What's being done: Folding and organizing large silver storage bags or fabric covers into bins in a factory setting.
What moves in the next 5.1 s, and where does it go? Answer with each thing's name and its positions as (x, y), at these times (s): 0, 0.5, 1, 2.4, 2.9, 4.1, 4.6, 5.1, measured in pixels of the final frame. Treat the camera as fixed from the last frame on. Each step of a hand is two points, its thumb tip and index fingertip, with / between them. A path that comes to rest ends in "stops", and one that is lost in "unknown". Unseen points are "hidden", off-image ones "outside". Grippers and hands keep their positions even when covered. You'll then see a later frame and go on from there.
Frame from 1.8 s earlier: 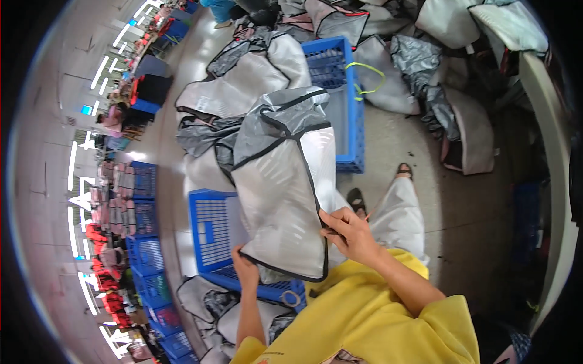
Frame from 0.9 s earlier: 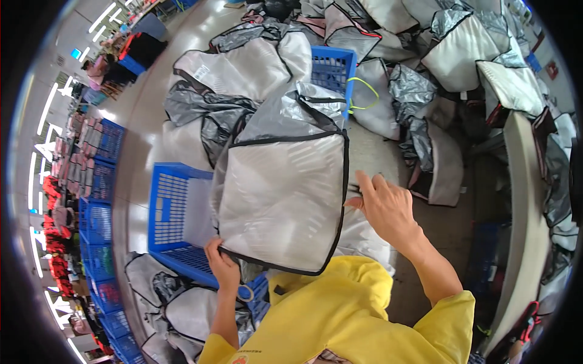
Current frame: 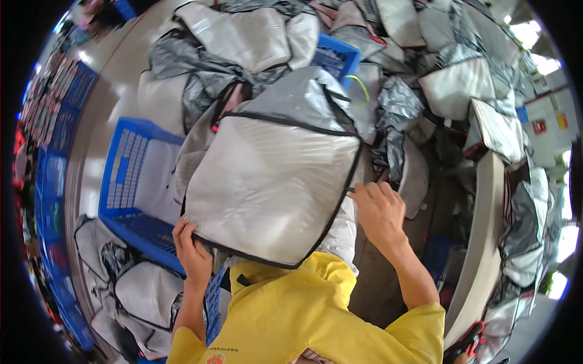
silver and white fabric bag with black trim: (273, 173) (273, 173) (186, 146) (216, 197) (214, 197) (222, 171) (224, 173) (231, 172)
small black thread snips: (352, 190) (349, 205) (377, 214) (218, 240) (210, 213) (183, 179) (192, 163) (198, 172)
left hand: (196, 237)/(195, 222) (212, 240)/(225, 235) (73, 159)/(83, 144) (189, 236)/(182, 224) (219, 242)/(205, 230) (190, 202)/(193, 193) (189, 204)/(196, 194) (183, 209)/(190, 196)
right hand: (357, 198)/(362, 189) (360, 206)/(344, 191) (362, 209)/(368, 204) (222, 235)/(203, 220) (208, 223)/(205, 218) (176, 197)/(184, 187) (180, 188)/(189, 177) (191, 190)/(199, 186)

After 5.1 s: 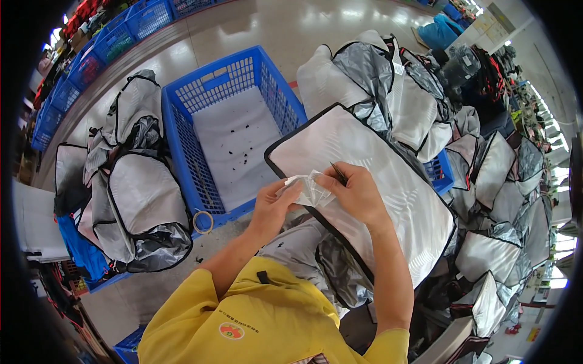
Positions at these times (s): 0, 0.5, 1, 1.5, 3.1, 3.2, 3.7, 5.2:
silver and white fabric bag with black trim: (366, 200) (357, 190) (355, 211) (345, 210) (344, 213) (342, 218) (346, 214) (356, 221)
small black thread snips: (340, 175) (395, 277) (412, 279) (418, 280) (381, 294) (381, 294) (381, 292) hidden
left hand: (298, 185)/(308, 181) (291, 187)/(299, 184) (262, 195)/(274, 202) (272, 196)/(280, 195) (279, 151)/(279, 153) (273, 150)/(273, 152) (293, 158)/(295, 152) (305, 123)/(300, 127)
right hand: (322, 180)/(326, 183) (454, 237)/(432, 194) (470, 335)/(472, 291) (417, 272)/(416, 263) (387, 292)/(387, 290) (387, 293)/(387, 290) (386, 291)/(384, 288) (415, 282)/(410, 281)

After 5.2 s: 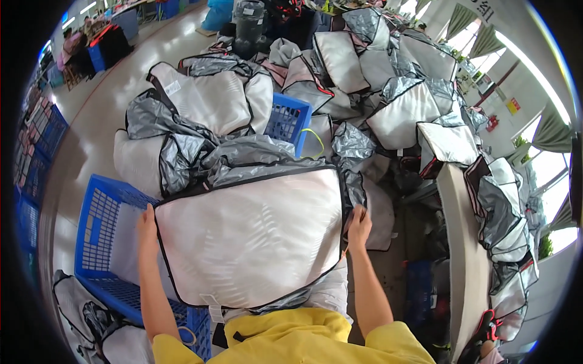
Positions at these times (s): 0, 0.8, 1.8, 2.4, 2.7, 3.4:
silver and white fabric bag with black trim: (253, 227) (250, 206) (278, 195) (271, 198) (261, 195) (268, 201)
small black thread snips: hidden (433, 229) (392, 278) (382, 270) (376, 266) hidden
left hand: (151, 206)/(155, 210) (47, 285)/(49, 237) (202, 225)/(197, 216) (198, 226)/(195, 215) (201, 229)/(198, 219) (212, 221)/(216, 213)
right hand: (357, 208)/(354, 210) (427, 217)/(422, 233) (388, 277)/(377, 253) (434, 319)/(436, 279) (370, 256)/(353, 248) (296, 255)/(297, 252)

